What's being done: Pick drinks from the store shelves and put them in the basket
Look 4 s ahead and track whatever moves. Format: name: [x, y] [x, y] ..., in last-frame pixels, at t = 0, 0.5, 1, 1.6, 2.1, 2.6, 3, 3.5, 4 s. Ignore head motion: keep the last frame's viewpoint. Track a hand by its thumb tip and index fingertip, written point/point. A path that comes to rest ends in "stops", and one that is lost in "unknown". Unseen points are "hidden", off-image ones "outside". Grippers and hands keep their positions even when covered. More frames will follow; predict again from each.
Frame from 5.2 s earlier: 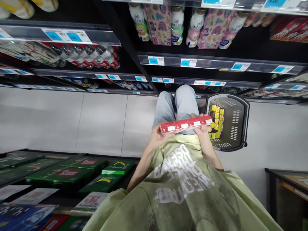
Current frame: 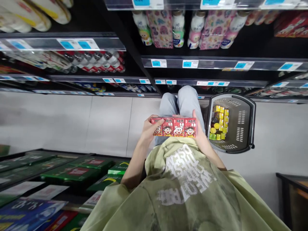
red four-pack of milk cartons: [174, 126] [170, 121] [171, 120] [167, 121] [166, 126] [166, 126] [183, 123] [208, 134] [239, 129]
left hand: [164, 120]/[158, 120] [152, 114]/[154, 114] [152, 118]/[153, 112] [154, 118]/[151, 112] [155, 133]/[148, 118] [155, 132]/[149, 120] [184, 153]/[192, 154] [201, 163]/[211, 164] [203, 147]/[206, 146]

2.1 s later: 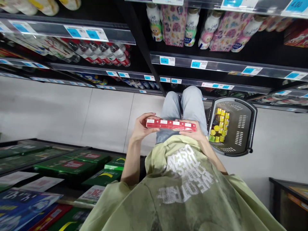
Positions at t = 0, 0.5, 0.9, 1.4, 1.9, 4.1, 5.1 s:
red four-pack of milk cartons: [171, 124] [172, 125] [193, 122] [214, 135] [241, 132] [228, 118] [228, 118]
left hand: [160, 131]/[153, 116] [160, 130]/[155, 117] [189, 152]/[199, 154] [204, 163]/[213, 165] [205, 148]/[208, 147] [206, 137]/[209, 138] [201, 121]/[204, 121]
right hand: [178, 133]/[178, 122] [182, 129]/[184, 117] [203, 120]/[188, 118] [214, 132]/[211, 131] [236, 129]/[241, 131] [219, 125]/[219, 125] unknown

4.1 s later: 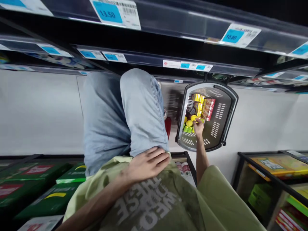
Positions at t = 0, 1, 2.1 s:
left hand: [165, 160]/[169, 161] [157, 136]/[164, 136] [148, 88]/[153, 93]

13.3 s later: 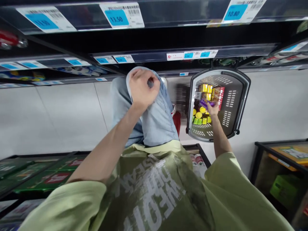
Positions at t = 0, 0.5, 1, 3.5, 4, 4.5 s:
purple drink cup: [206, 104] [206, 96] [203, 95] [193, 106] stops
right hand: [206, 103]/[211, 102] [203, 99]/[206, 95] [201, 98]/[205, 93] unknown

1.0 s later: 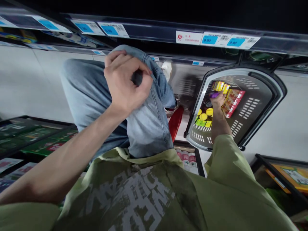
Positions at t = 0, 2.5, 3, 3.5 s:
purple drink cup: [215, 96] [199, 115] stops
left hand: [144, 75]/[147, 79] [154, 78]/[156, 87] [153, 77]/[156, 86] [147, 76]/[152, 84]

